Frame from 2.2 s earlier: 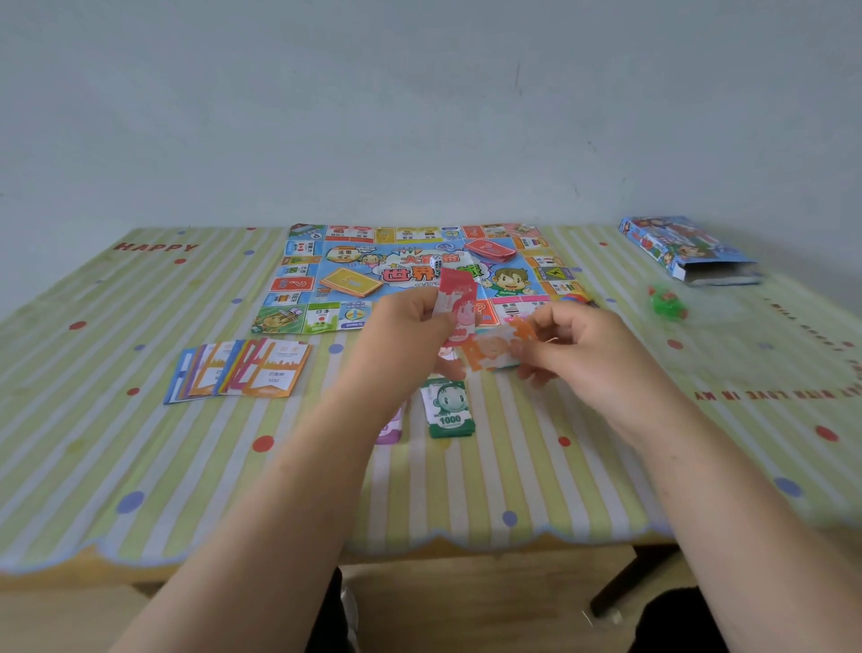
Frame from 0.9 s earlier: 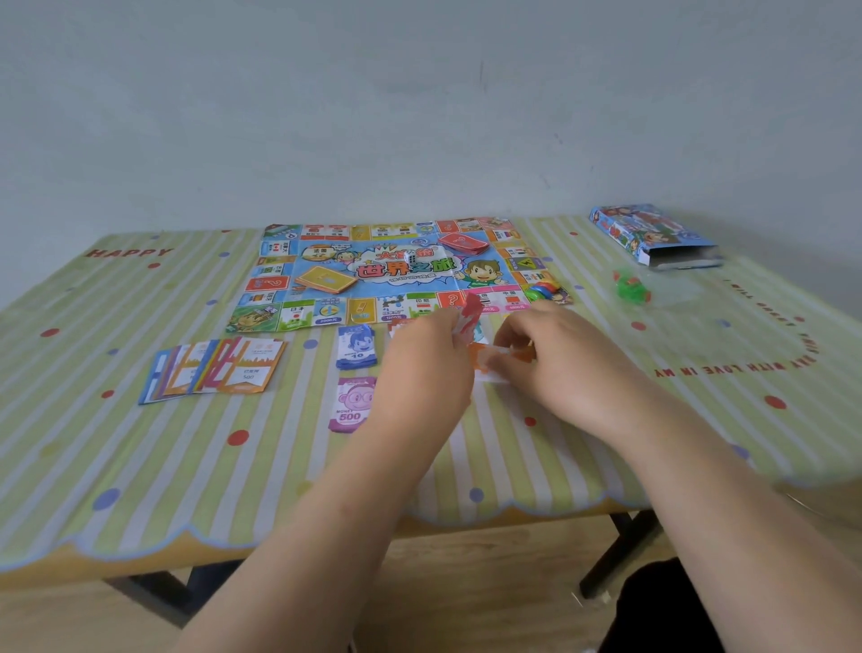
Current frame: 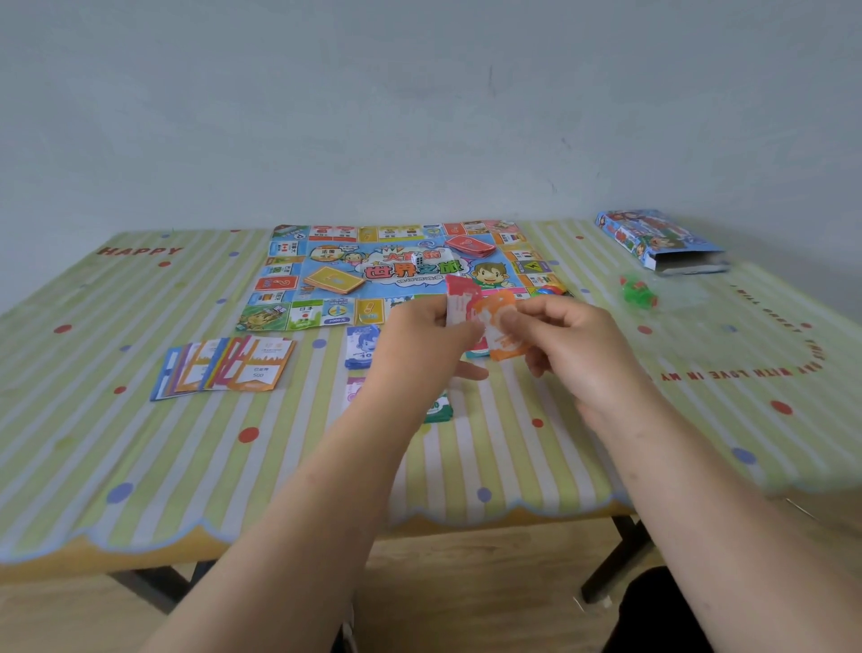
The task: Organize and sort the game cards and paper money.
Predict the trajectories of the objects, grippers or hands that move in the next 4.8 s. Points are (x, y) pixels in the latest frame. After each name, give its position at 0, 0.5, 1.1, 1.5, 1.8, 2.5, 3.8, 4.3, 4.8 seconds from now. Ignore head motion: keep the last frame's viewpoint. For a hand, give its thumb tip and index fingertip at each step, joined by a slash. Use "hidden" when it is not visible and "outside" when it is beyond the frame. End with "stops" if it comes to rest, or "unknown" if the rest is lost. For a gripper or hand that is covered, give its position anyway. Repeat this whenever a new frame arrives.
orange paper money stack: (500, 327) (497, 335) (506, 346) (490, 386) (488, 388) (493, 376) stops
pink paper money stack: (462, 303) (473, 305) (442, 301) (431, 305) (434, 307) (506, 310) (561, 349) (572, 345) (560, 380)
left hand: (476, 318)/(489, 318) (493, 316)/(496, 319) (456, 318)/(456, 317) (452, 322)/(447, 316) (456, 326)/(451, 323) (502, 329)/(523, 318) (541, 329)/(524, 348) (522, 317)/(529, 327) (546, 363)/(549, 357)
right hand: (500, 313)/(499, 313) (498, 326)/(497, 324) (509, 339)/(505, 334) (489, 381)/(486, 362) (488, 375)/(487, 353) (513, 298)/(515, 303) (563, 349)/(561, 331) (571, 342)/(566, 337) (548, 374)/(551, 349)

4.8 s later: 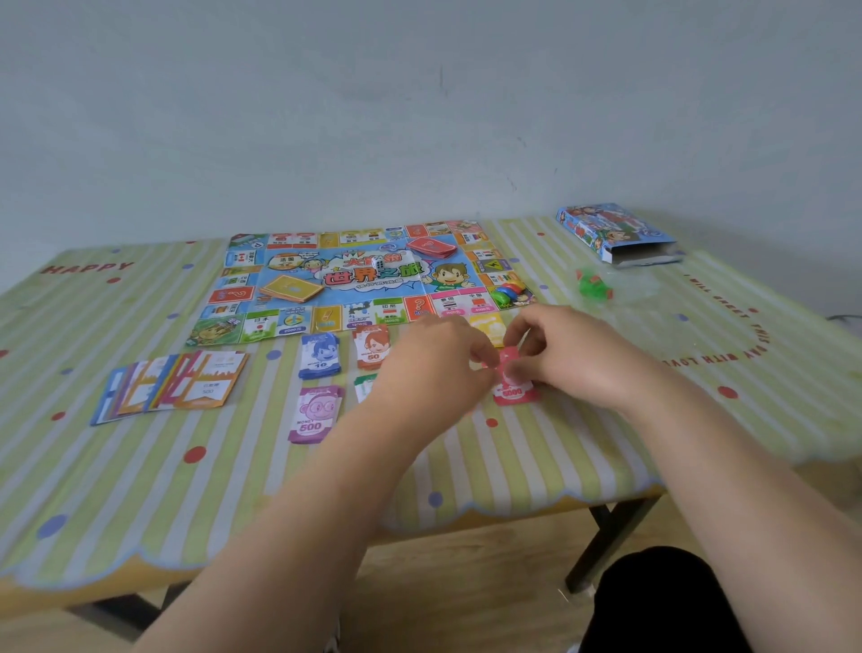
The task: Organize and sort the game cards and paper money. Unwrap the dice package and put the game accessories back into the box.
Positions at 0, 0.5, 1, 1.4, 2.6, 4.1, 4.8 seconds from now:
small clear plastic bag: (612, 285) (612, 285) (612, 285) (615, 285) (631, 306) (553, 289) (548, 295)
green and red game pieces: (594, 287) (594, 287) (594, 287) (600, 285) (604, 311) (543, 313) (539, 316)
left hand: (498, 362)/(502, 356) (502, 349)/(502, 350) (556, 299)/(569, 290) (586, 299)/(611, 283) (590, 299)/(592, 288) (550, 241)/(550, 249) (534, 269)/(539, 281)
right hand: (504, 373)/(505, 348) (524, 343)/(513, 339) (627, 289)/(618, 286) (644, 287)/(630, 273) (684, 298)/(665, 306) (564, 260)/(563, 262) (548, 277)/(561, 278)

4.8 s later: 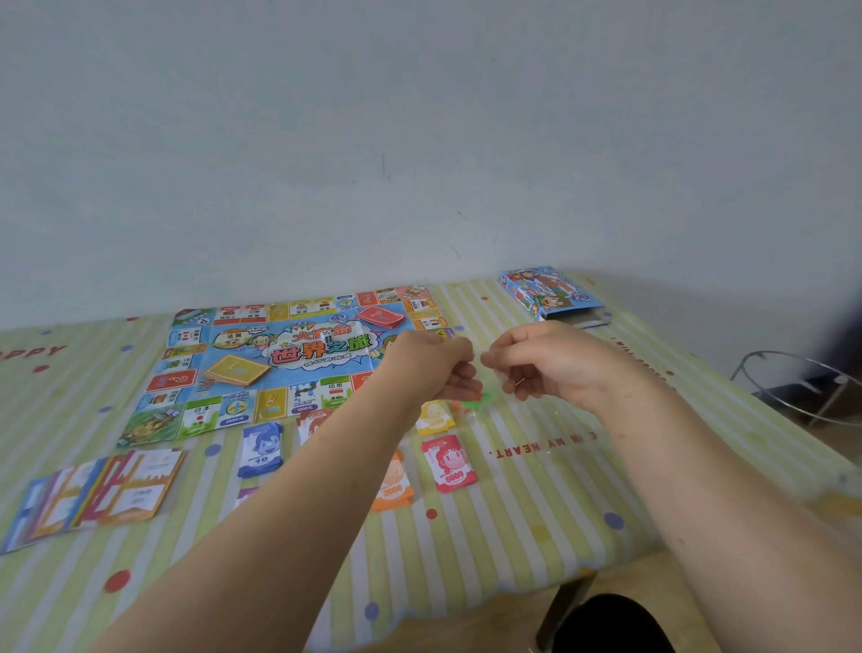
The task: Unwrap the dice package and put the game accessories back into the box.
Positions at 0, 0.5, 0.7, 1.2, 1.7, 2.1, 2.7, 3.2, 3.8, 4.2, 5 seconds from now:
small clear plastic bag: (481, 380) (486, 357) (491, 358) (482, 345) (485, 302) (506, 301) (504, 312) (501, 296) (500, 283) (504, 272) (469, 287)
green and red game pieces: (475, 397) (476, 377) (487, 378) (480, 374) (499, 318) (525, 308) (500, 315) (485, 312) stops
left hand: (466, 357)/(472, 367) (469, 337)/(471, 346) (456, 335)/(473, 310) (471, 294)/(468, 304) (452, 275)/(458, 280) (472, 286)/(473, 294) (474, 315)/(477, 320) (469, 305)/(469, 306) (447, 303)/(461, 299) (457, 289)/(452, 297) (484, 317)/(476, 306)
right hand: (480, 363)/(491, 365) (506, 322)/(511, 322) (496, 325)/(500, 324) (516, 283)/(503, 311) (507, 327)/(512, 311) (539, 307)/(536, 304) (535, 297)/(535, 299) (520, 275)/(523, 278) (526, 258)/(532, 261) (534, 266)/(533, 261) (510, 300)/(513, 302)

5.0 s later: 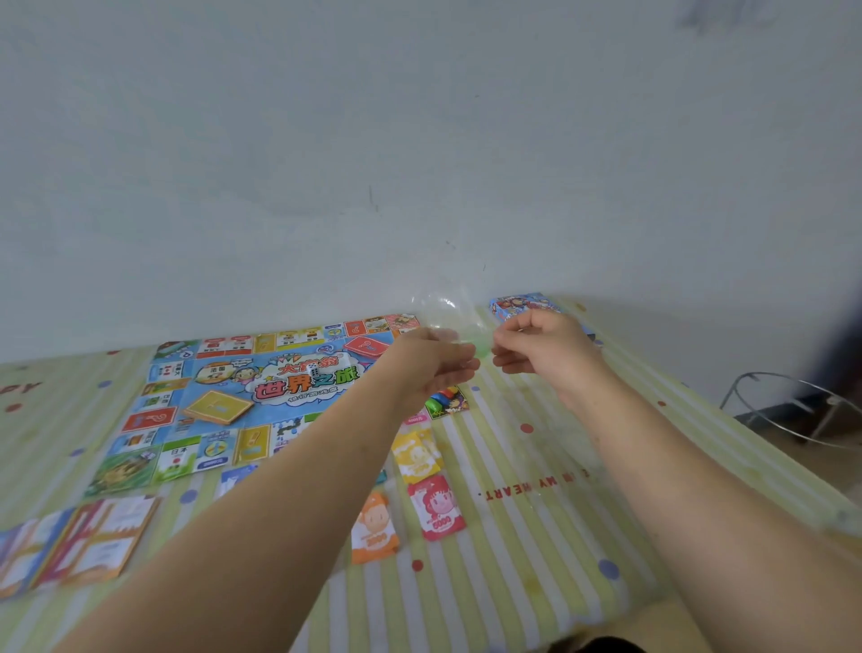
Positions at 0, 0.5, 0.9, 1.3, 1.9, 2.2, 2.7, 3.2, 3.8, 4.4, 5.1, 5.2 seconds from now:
small clear plastic bag: (455, 320) (499, 338) (538, 366) (544, 413) (554, 422) (546, 435) (543, 439) (542, 413) stops
blue cardboard game box: (528, 310) (528, 310) (528, 310) (528, 310) (528, 310) (528, 310) (528, 310) (528, 310) (528, 310) (536, 314) (509, 296) (490, 301)
left hand: (471, 352)/(462, 339) (469, 380)/(479, 360) (484, 368)/(481, 346) (517, 398)/(526, 399) (509, 397)/(524, 399) (504, 410)/(514, 406) (504, 415)/(524, 415) (513, 415)/(520, 421) (513, 385)/(505, 388) (502, 343)/(505, 344) (503, 322)/(502, 323) (505, 306)/(506, 323)
right hand: (497, 334)/(500, 336) (510, 331)/(519, 294) (563, 363)/(557, 355) (551, 402)/(558, 394) (559, 391)/(574, 394) (560, 460)/(572, 457) (580, 471)/(559, 448) (568, 372)/(546, 376) (571, 377)/(546, 386) (547, 353)/(557, 353) (579, 309)/(591, 314) (567, 310)/(578, 317)

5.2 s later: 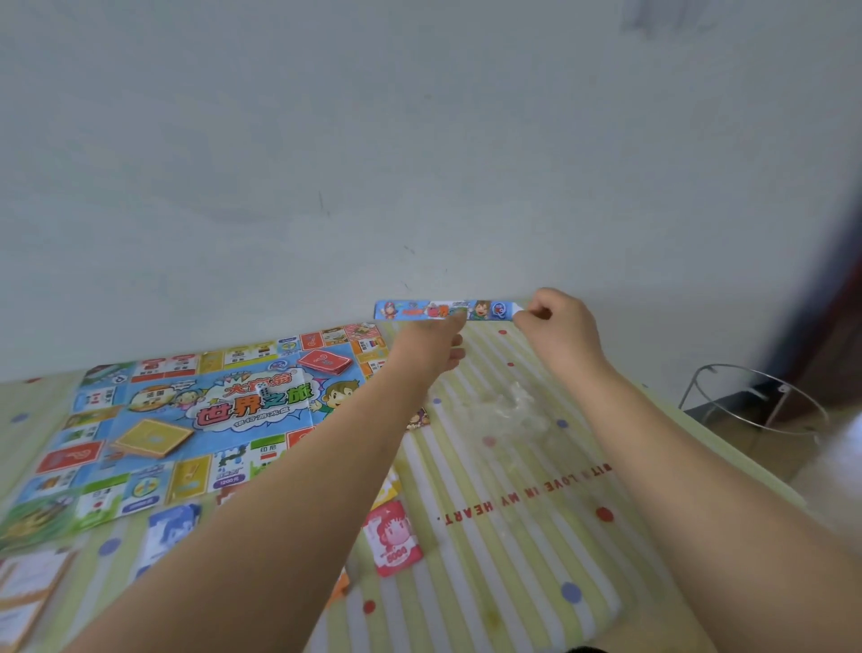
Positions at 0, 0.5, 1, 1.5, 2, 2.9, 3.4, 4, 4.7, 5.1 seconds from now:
small clear plastic bag: (512, 415) (512, 415) (512, 415) (512, 415) (498, 426) (435, 395) (446, 401) (435, 395) (431, 383) (452, 378)
large clear plastic bag: (519, 464) (519, 464) (519, 464) (519, 464) (509, 463) (436, 411) (446, 415) (433, 410) (432, 398) (451, 390)
blue cardboard game box: (446, 311) (405, 335) (414, 367) (392, 388) (366, 380) (315, 371) (324, 382) (333, 386) (339, 400) (358, 399)
left hand: (462, 315)/(465, 333) (415, 353)/(422, 361) (380, 382)/(359, 372) (405, 452)/(422, 312) (393, 433)/(406, 320) (338, 423)/(366, 313) (336, 444)/(379, 329) (359, 448)/(381, 321) (371, 451)/(367, 332) (393, 453)/(387, 333)
right hand: (525, 317)/(536, 324) (486, 330)/(487, 330) (462, 350)/(464, 340) (462, 338)/(444, 334) (457, 426)/(521, 380) (463, 466)/(408, 369) (477, 460)/(425, 383) (445, 460)/(407, 355) (443, 379)/(407, 382) (431, 383)/(428, 353)

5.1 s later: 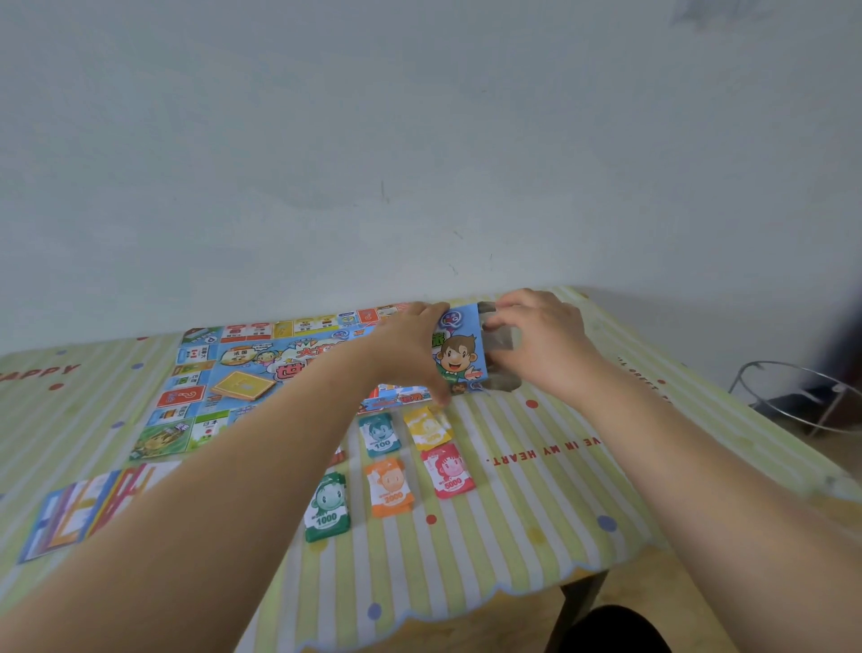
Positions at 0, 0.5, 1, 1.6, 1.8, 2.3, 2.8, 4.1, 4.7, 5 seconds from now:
small clear plastic bag: (498, 347) (514, 330) (501, 330) hidden hidden hidden hidden hidden hidden hidden
large clear plastic bag: (502, 349) (524, 327) (505, 330) hidden hidden hidden hidden hidden hidden hidden
blue cardboard game box: (420, 354) (413, 345) (430, 340) (418, 353) (421, 347) (429, 350) (434, 357) (431, 343) stops
left hand: (450, 401)/(444, 301) (445, 386)/(429, 287) (465, 387)/(448, 284) (462, 390)/(455, 259) (460, 382)/(450, 263) (473, 378)/(453, 264) (486, 379)/(454, 265) (479, 369)/(456, 271) (473, 372)/(459, 278) (473, 368)/(469, 260)
right hand: (485, 344)/(481, 318) (556, 307)/(566, 279) (530, 320)/(509, 296) (519, 341)/(484, 312) (502, 375)/(477, 313) (503, 329)/(491, 296) (508, 317)/(495, 300) (509, 323)/(501, 326) (506, 328)/(496, 325) (505, 321)/(492, 321)

